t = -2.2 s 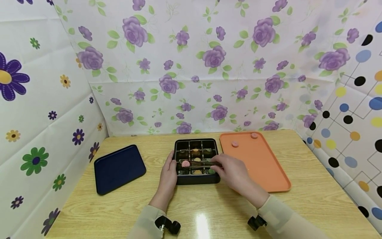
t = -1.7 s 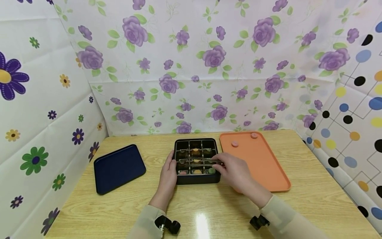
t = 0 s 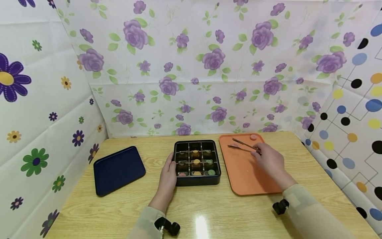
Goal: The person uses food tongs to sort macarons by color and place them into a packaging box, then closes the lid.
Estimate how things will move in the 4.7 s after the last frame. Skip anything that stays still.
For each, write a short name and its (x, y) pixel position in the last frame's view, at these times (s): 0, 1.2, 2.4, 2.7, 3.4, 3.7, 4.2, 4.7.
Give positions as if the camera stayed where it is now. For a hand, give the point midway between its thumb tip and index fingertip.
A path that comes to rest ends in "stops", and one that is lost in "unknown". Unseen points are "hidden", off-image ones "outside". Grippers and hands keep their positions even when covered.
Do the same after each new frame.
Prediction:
metal food tongs: (247, 147) (249, 148) (249, 149) (248, 147) (244, 144) (234, 144) (217, 150) (205, 154)
pink macaron: (235, 145) (235, 145) (236, 145) (235, 144) (231, 141) (220, 140) (203, 147) (191, 153)
right hand: (248, 149) (251, 152) (251, 151) (250, 150) (247, 147) (237, 147) (221, 151) (210, 155)

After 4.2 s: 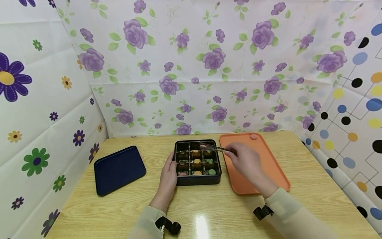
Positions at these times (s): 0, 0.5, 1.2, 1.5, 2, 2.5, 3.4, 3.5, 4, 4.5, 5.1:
metal food tongs: (218, 149) (205, 154) (200, 157) (200, 156) (209, 151) (224, 147) (253, 140) (255, 139) (265, 140) (268, 141) (268, 142)
pink macaron: (204, 147) (191, 152) (186, 156) (185, 161) stops
right hand: (221, 151) (210, 155) (205, 158) (205, 158) (213, 153) (228, 150) (255, 144) (257, 143) (265, 144) (270, 145) (269, 145)

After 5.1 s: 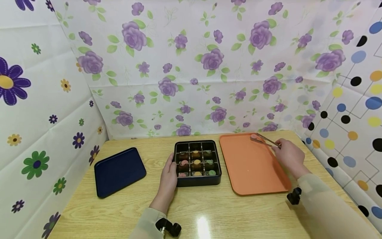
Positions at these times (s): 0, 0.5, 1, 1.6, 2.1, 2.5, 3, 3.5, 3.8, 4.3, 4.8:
metal food tongs: (268, 141) (268, 141) (267, 142) (267, 142) (264, 140) (256, 139) (240, 139) (226, 139) (217, 141) (204, 145) (199, 148)
pink macaron: (254, 136) (254, 136) (254, 136) (254, 137) (250, 134) (241, 133) (225, 133) (211, 134) (202, 137) (188, 142) (184, 145)
right hand: (269, 145) (269, 145) (268, 145) (268, 146) (265, 144) (257, 143) (243, 143) (229, 144) (221, 145) (208, 147) (203, 149)

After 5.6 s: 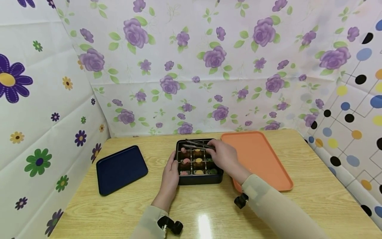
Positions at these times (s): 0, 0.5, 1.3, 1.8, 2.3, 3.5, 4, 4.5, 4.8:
metal food tongs: (201, 145) (209, 144) (236, 139) (259, 136) (287, 143) (307, 156) (304, 156) (305, 155) (325, 165)
right hand: (204, 147) (213, 146) (229, 143) (246, 144) (266, 148) (296, 158) (295, 164) (291, 161) (279, 150)

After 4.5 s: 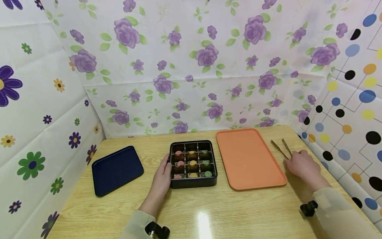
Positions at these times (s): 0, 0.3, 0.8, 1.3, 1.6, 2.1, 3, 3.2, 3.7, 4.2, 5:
metal food tongs: (287, 152) (291, 160) stops
right hand: (285, 157) (273, 147) (248, 143) (228, 146) (218, 147) (199, 152) (167, 160) (161, 161) (147, 163) (137, 167) (138, 172)

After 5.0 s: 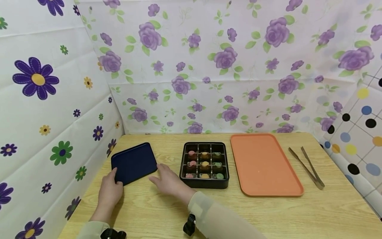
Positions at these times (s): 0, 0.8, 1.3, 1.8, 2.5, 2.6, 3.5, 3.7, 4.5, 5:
dark blue box lid: (134, 163) (138, 167) (138, 165) (139, 153) (174, 141) (183, 140) (202, 135) (202, 133) (203, 129) (205, 131)
left hand: (117, 173) (119, 173) (116, 170) (117, 160) (153, 146) (161, 145) (175, 137) (176, 136) (175, 131) (175, 132)
right hand: (152, 168) (155, 167) (156, 164) (158, 152) (195, 138) (203, 136) (223, 135) (224, 134) (227, 128) (229, 128)

